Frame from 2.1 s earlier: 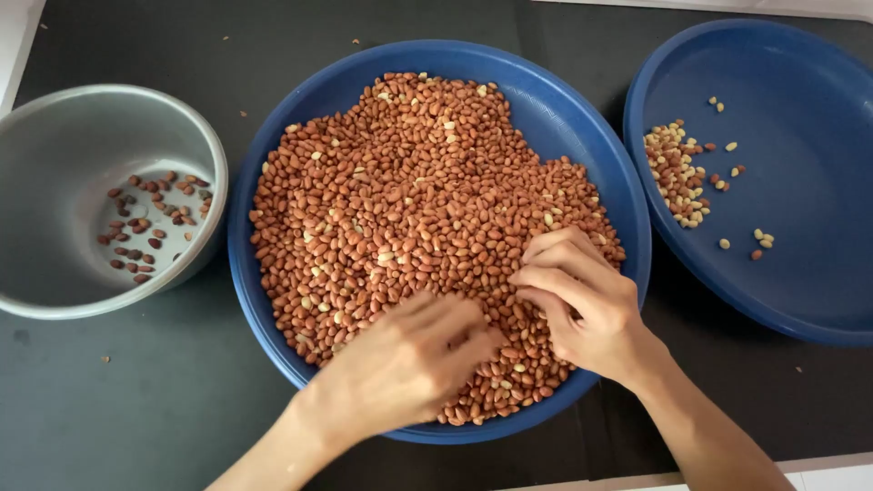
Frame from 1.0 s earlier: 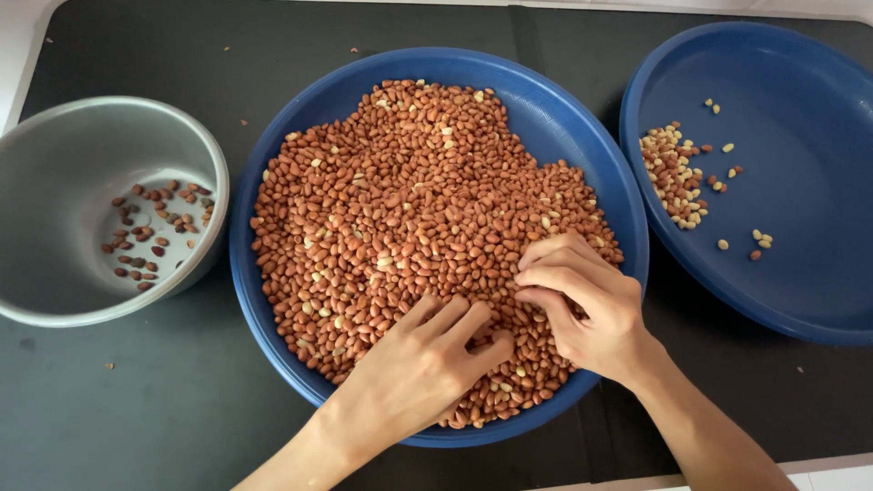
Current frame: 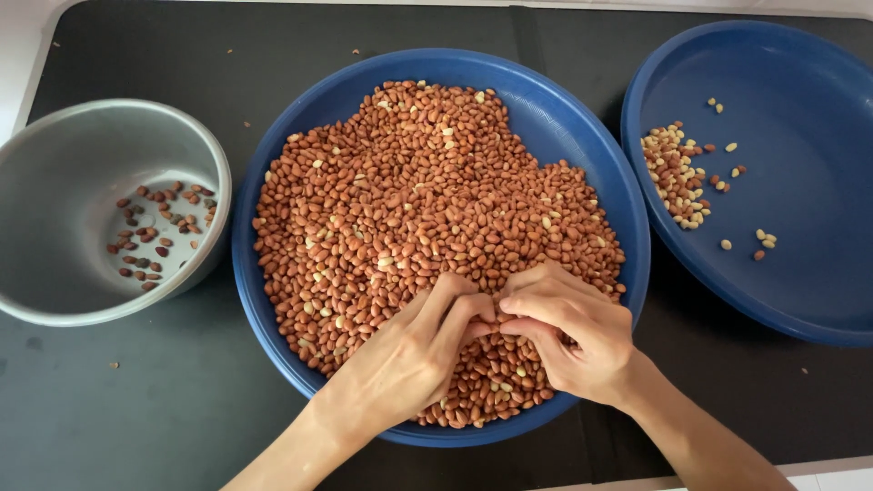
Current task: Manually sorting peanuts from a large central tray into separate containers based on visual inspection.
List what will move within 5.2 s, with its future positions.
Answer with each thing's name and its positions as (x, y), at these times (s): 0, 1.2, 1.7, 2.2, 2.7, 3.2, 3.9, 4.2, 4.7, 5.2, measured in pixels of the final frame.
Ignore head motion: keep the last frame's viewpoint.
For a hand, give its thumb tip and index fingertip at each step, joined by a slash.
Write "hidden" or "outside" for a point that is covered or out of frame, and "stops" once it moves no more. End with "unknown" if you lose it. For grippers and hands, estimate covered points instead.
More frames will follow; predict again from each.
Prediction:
left hand: (483, 325)/(487, 311) (190, 202)/(193, 188) (323, 229)/(332, 228) (352, 262)/(371, 248) (383, 284)/(401, 259) (394, 280)/(397, 275) (433, 307)/(432, 299) (410, 309)/(430, 290) (422, 309)/(431, 298) (439, 302)/(434, 301)
right hand: (504, 314)/(505, 305) (522, 289)/(512, 284) (520, 290)/(512, 287) (537, 259)/(529, 253) (543, 258)/(529, 255) (541, 256)/(527, 261) (527, 275)/(521, 273) (492, 326)/(487, 315) (472, 350)/(482, 342) (468, 353)/(477, 340)

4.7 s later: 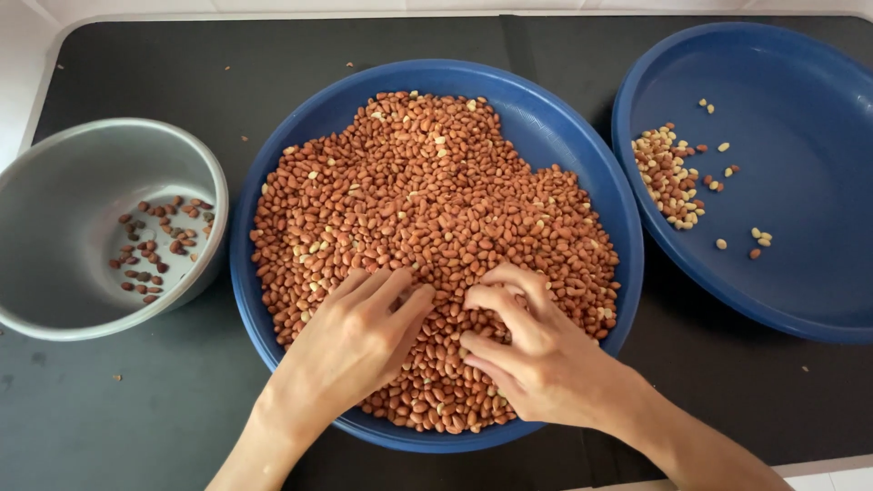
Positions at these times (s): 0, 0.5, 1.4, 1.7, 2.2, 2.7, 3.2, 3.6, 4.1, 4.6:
pale peanut: hidden hidden (478, 314) (542, 254) hidden hidden hidden hidden hidden hidden
left hand: (416, 315)/(425, 304) (432, 308)/(427, 307) (460, 334)/(456, 328) (455, 348)/(472, 339) (462, 344)/(465, 349) (453, 343)/(477, 328) (438, 334)/(473, 315) (434, 352)/(468, 331) (480, 348)/(473, 346) (483, 346)/(476, 336)
right hand: (466, 355)/(475, 347) (462, 358)/(470, 344) (482, 318)/(486, 311) (546, 252)/(547, 258) (663, 182)/(669, 166) (539, 349)/(547, 351) (519, 365)/(529, 371) (524, 355)/(541, 378) (511, 370)/(528, 387) (503, 342)/(506, 339)

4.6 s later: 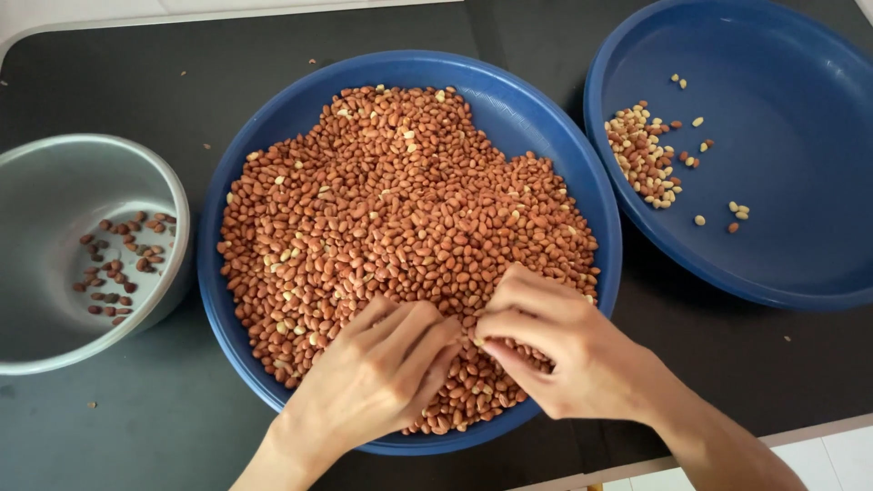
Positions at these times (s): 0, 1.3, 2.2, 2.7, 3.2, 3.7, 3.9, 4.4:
reddish-brown peanut: hidden hidden hidden (459, 320) (551, 214) hidden hidden hidden
left hand: (460, 347)/(453, 337) (426, 305)/(416, 308) (431, 311)/(425, 310) (432, 329)/(439, 322) (413, 318)/(428, 311) (420, 313)/(420, 312) (420, 311)/(416, 306) (426, 330)/(434, 317)
right hand: (479, 343)/(481, 339) (553, 226)/(547, 216) (491, 283)/(485, 283) (465, 318)/(465, 311) (565, 200)/(557, 217) (614, 170)/(608, 172) (529, 271)/(529, 274) (525, 276)/(528, 292)

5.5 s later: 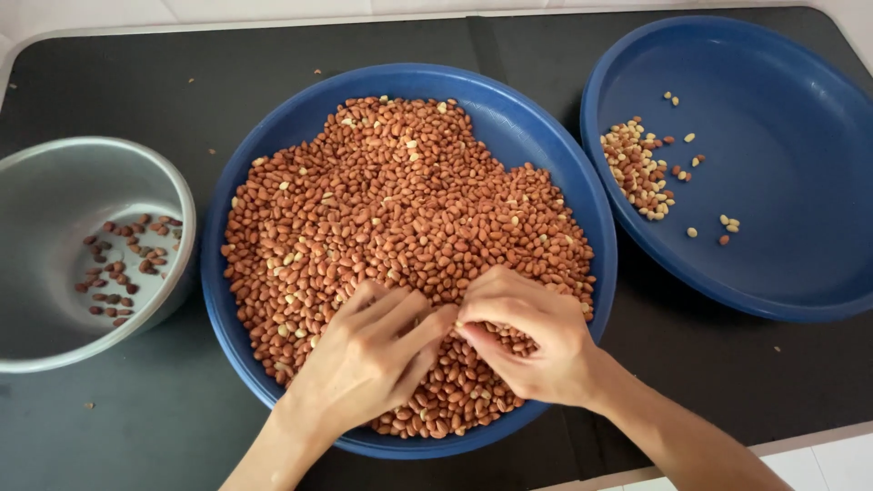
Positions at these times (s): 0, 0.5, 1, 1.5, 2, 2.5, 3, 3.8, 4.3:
pale peanut: (457, 323) (512, 223) hidden hidden hidden hidden hidden hidden hidden
left hand: (440, 332)/(449, 322) (406, 246)/(412, 253) (398, 188)/(400, 195) (403, 183)/(401, 189) (403, 181)/(404, 188) (401, 186)/(428, 150) (396, 181)/(396, 184) (436, 196)/(459, 187) (496, 291)/(538, 280)
right hand: (458, 323)/(458, 321) (517, 221)/(514, 230) (634, 138)/(633, 136) (502, 229)/(489, 237) (498, 235)/(489, 246) (496, 234)/(485, 239) (500, 232)/(486, 235) (612, 155)/(619, 147) (542, 202)/(546, 212)

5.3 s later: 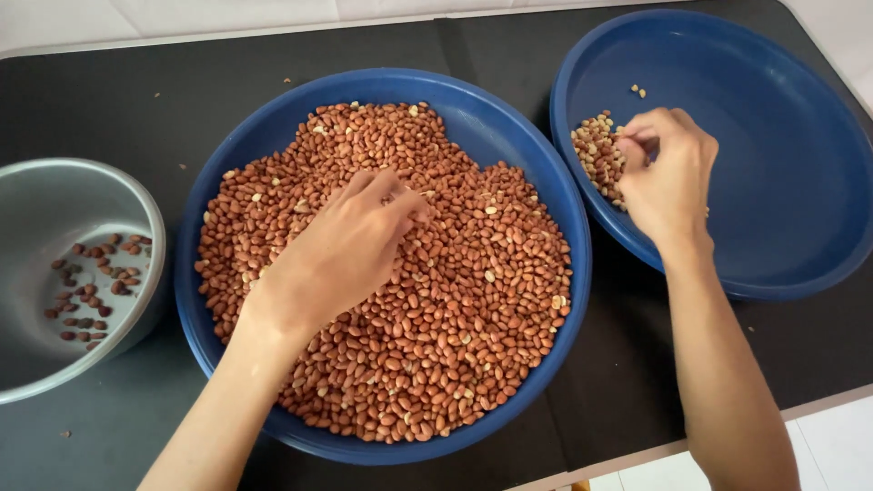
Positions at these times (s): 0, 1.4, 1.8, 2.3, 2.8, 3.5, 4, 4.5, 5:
left hand: (399, 227)/(424, 221) (393, 270)/(399, 245) (399, 314)/(420, 306) (398, 315)/(413, 315) (369, 290)/(424, 252) (415, 250)/(466, 230) (433, 258)/(429, 255) (395, 274)/(405, 246) (380, 259)/(390, 248)
right hand: (628, 143)/(623, 138) (451, 266)/(442, 278) (448, 262)/(444, 280) (453, 272)/(444, 276) (449, 275)/(442, 264) (452, 266)/(448, 260) (449, 262)/(449, 256) (453, 258)/(443, 259) (614, 137)/(621, 139)

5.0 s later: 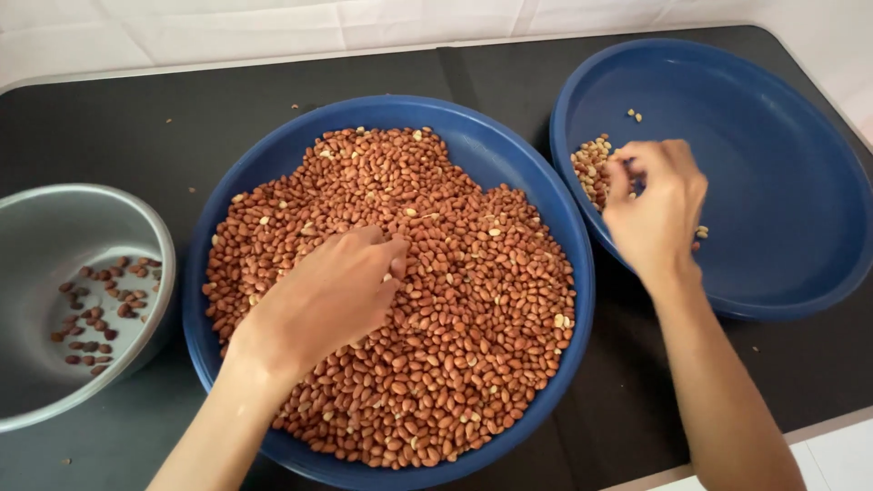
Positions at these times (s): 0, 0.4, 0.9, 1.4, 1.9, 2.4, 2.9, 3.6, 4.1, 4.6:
left hand: (387, 281)/(397, 269) (407, 279)/(422, 273) (466, 309)/(484, 284) (465, 297)/(482, 298) (381, 237)/(401, 247) (386, 235)/(394, 227) (388, 212)/(387, 216) (386, 206)/(395, 200) (395, 197)/(391, 181) (384, 190)/(374, 201)
right hand: (614, 159)/(622, 161) (556, 206)/(541, 210) (529, 258)/(513, 257) (518, 250)/(509, 253) (466, 247)/(455, 258) (437, 204)/(438, 205) (405, 200)/(410, 197) (565, 117)/(552, 107) (409, 188)/(400, 179) (393, 182)/(384, 167)

